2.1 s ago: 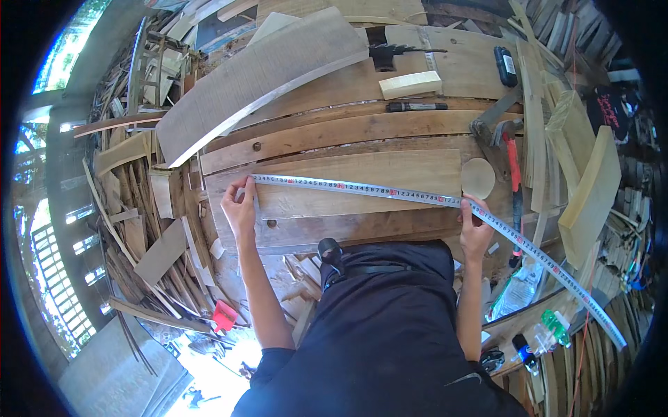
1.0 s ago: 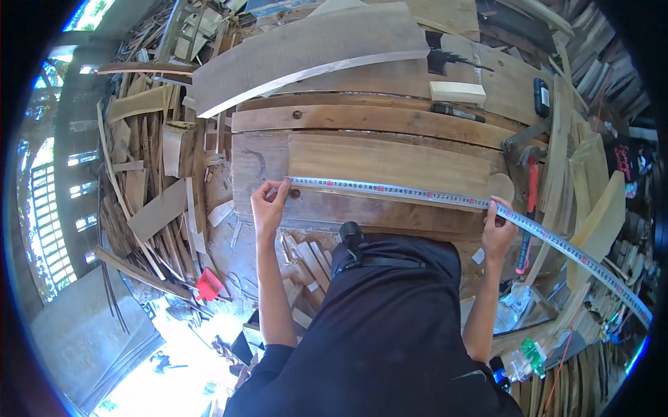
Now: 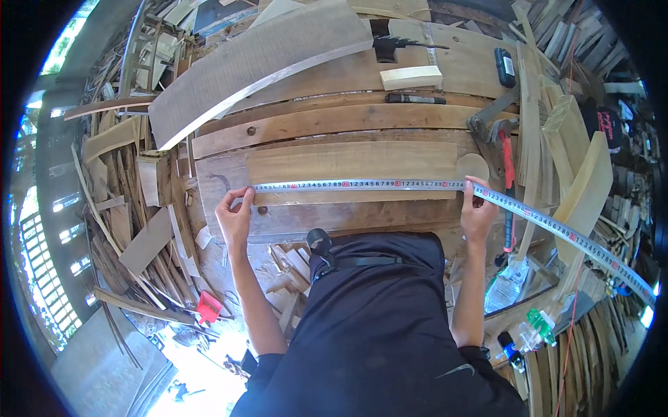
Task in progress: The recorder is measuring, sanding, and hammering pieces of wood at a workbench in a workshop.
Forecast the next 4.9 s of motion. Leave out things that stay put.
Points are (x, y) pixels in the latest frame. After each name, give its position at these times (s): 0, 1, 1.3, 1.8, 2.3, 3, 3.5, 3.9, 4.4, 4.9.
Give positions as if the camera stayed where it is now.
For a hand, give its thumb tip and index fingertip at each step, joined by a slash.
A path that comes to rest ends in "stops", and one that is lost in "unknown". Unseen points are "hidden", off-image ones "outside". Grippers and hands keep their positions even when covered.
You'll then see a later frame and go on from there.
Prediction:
steel measuring tape strip: (446, 185) (450, 155) (445, 146) (438, 155) (437, 155) (444, 190) (440, 196) (455, 175) (516, 113) (472, 33)
left hand: (251, 189)/(250, 191) (244, 167)/(244, 170) (242, 160)/(241, 161) (250, 208)/(249, 210) (253, 207)/(253, 210) (245, 168)/(245, 170) (248, 154)/(245, 158) (237, 166)/(238, 169) (296, 228)/(295, 221) (447, 200)/(434, 196)
right hand: (469, 182)/(468, 179) (467, 155)/(466, 152) (464, 147)/(463, 144) (463, 148)/(462, 145) (462, 144)/(460, 140) (466, 184)/(465, 178) (463, 193)/(463, 184) (475, 171)/(473, 158) (513, 81)/(512, 52) (458, 138)/(466, 113)

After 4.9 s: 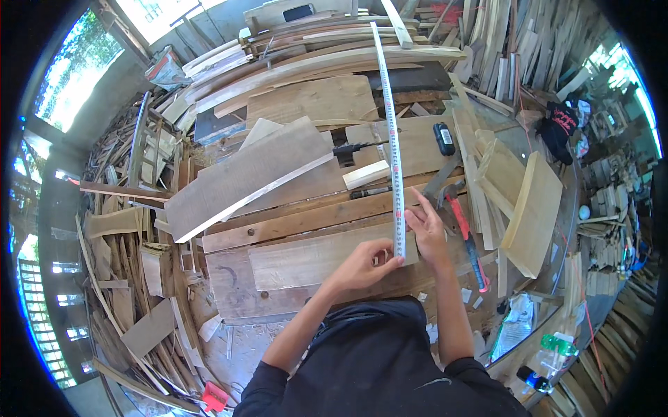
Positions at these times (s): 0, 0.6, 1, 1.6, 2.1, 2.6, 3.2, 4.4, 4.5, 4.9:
steel measuring tape strip: (392, 130) (416, 143) (423, 158) stops
round sandpaper disc: (430, 237) (430, 237) (430, 237) (431, 236) (424, 246) (371, 244) (365, 230) (310, 235) (327, 233) (335, 238)
light rectangular wooden board: (332, 256) (332, 256) (332, 256) (332, 256) (332, 256) (335, 252) (331, 238) stops
left hand: (405, 261)/(396, 261) (422, 265)/(420, 249) (323, 274)/(307, 233) (320, 287)/(299, 238) (320, 286)/(297, 241) (320, 283)/(300, 239) (396, 252)/(384, 216) (321, 247)/(320, 234) (342, 249)/(342, 234) (349, 254)/(345, 228)
right hand: (407, 212)/(412, 190) (427, 230)/(432, 217) (442, 243)/(449, 230) (425, 257)/(429, 249) (435, 260)/(439, 257) (381, 275)/(398, 238) (384, 249)/(405, 213) (378, 255)/(414, 211) stops

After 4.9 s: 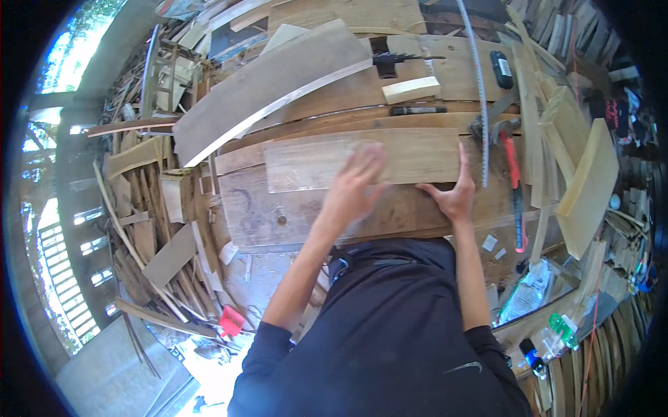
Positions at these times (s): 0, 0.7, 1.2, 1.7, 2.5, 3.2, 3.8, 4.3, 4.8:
round sandpaper disc: (365, 161) (389, 146) (418, 170) (280, 163) (288, 155) (281, 150) (381, 127) (417, 160) (286, 164)
left hand: (380, 181)/(378, 150) (403, 169)/(403, 136) (420, 189)/(433, 158) (303, 173)/(294, 146) (310, 164)/(306, 138) (308, 158)/(304, 131) (399, 147)/(403, 118) (418, 182)/(433, 149) (318, 176)/(314, 144)
right hand: (418, 184)/(462, 143) (416, 182)/(456, 143) (416, 180)/(453, 142) (414, 185)/(453, 145) (416, 184)/(454, 145) (420, 182)/(455, 145) (419, 176)/(453, 143) stops

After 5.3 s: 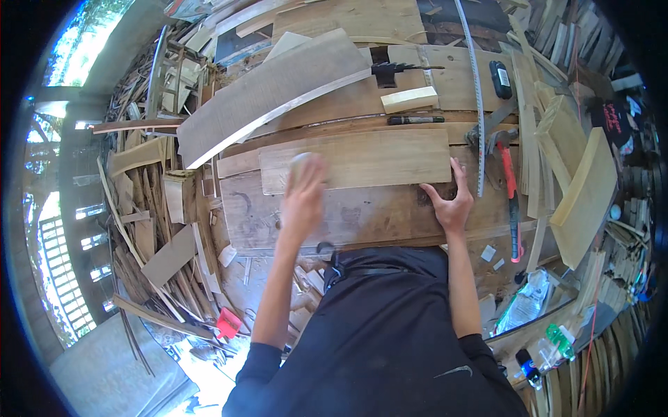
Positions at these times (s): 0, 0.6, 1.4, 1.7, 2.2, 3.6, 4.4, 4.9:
round sandpaper disc: (308, 171) (409, 182) (387, 158) (277, 166) (388, 154) (401, 176) (351, 146) (422, 165)
left hand: (325, 186)/(327, 161) (418, 199)/(432, 175) (397, 174)/(406, 146) (304, 175)/(298, 150) (399, 172)/(406, 146) (402, 192)/(413, 169) (362, 162)/(369, 138) (425, 188)/(444, 164)
right hand: (425, 184)/(453, 159) (430, 183)/(452, 158) (426, 184)/(452, 160) (425, 186)/(451, 161) (429, 183)/(450, 165) (427, 184)/(449, 165) (426, 184)/(467, 157) (427, 184)/(460, 159)

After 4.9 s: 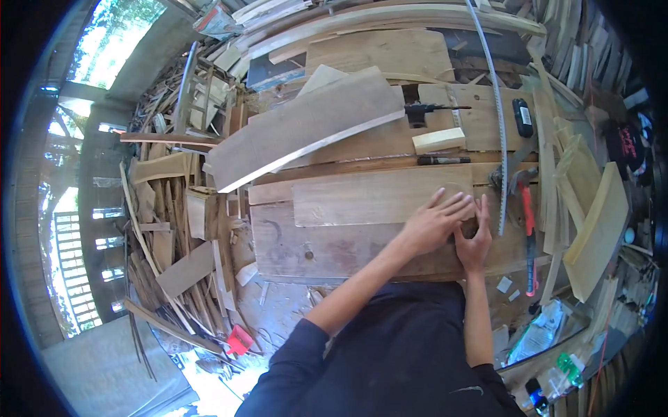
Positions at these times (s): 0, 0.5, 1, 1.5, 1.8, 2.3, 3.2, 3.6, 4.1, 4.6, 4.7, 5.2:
round sandpaper disc: (450, 204) (374, 189) (373, 204) (450, 194) (406, 185) (313, 205) (459, 204) (367, 218) (359, 212) (455, 189) (395, 181) (444, 187)
light rectangular wooden board: (384, 196) (386, 196) (387, 197) (383, 195) (385, 196) (385, 195) (384, 195) (410, 195) (409, 198) (390, 202) (390, 201) (372, 202)
left hand: (452, 227)/(470, 204) (390, 210)/(397, 185) (381, 223)/(393, 199) (453, 211)/(467, 187) (420, 204)/(427, 180) (336, 214)/(335, 192) (312, 199)/(292, 183) (349, 220)/(317, 191) (339, 240)/(310, 181) (324, 237)/(304, 185) (322, 235)/(302, 183) (314, 235)/(291, 184)
right hand: (454, 222)/(485, 198) (452, 220)/(479, 198) (451, 224)/(477, 203) (456, 221)/(474, 203) (455, 220)/(475, 202) (457, 219)/(476, 202) (449, 222)/(445, 202) (367, 237)/(358, 222) (358, 228)/(351, 214) (436, 190)/(435, 177) (381, 194)/(379, 185) (428, 184)/(431, 169)

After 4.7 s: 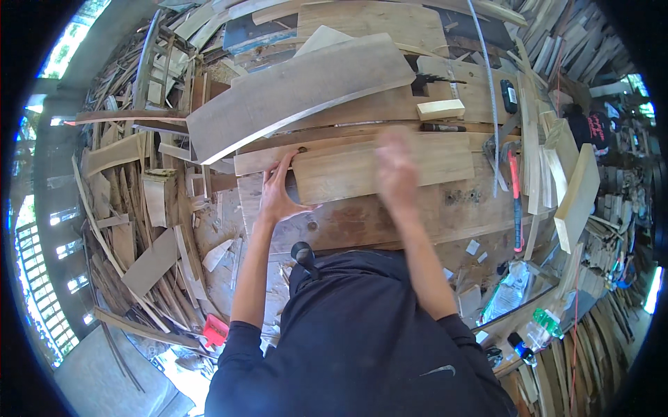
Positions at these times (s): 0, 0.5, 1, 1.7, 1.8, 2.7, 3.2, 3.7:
round sandpaper disc: (395, 146) (442, 152) (414, 152) (439, 168) (444, 167) (329, 180) (426, 144) (422, 147)
light rectangular wooden board: (387, 166) (372, 168) stops
left hand: (315, 206)/(293, 151) (307, 207)/(280, 153) stops
right hand: (381, 159)/(376, 150) (427, 149)/(429, 135) (405, 160)/(404, 149) (426, 166)/(429, 152) (427, 165)/(432, 150) (323, 197)/(319, 183) (411, 146)/(408, 140) (410, 152)/(410, 141)

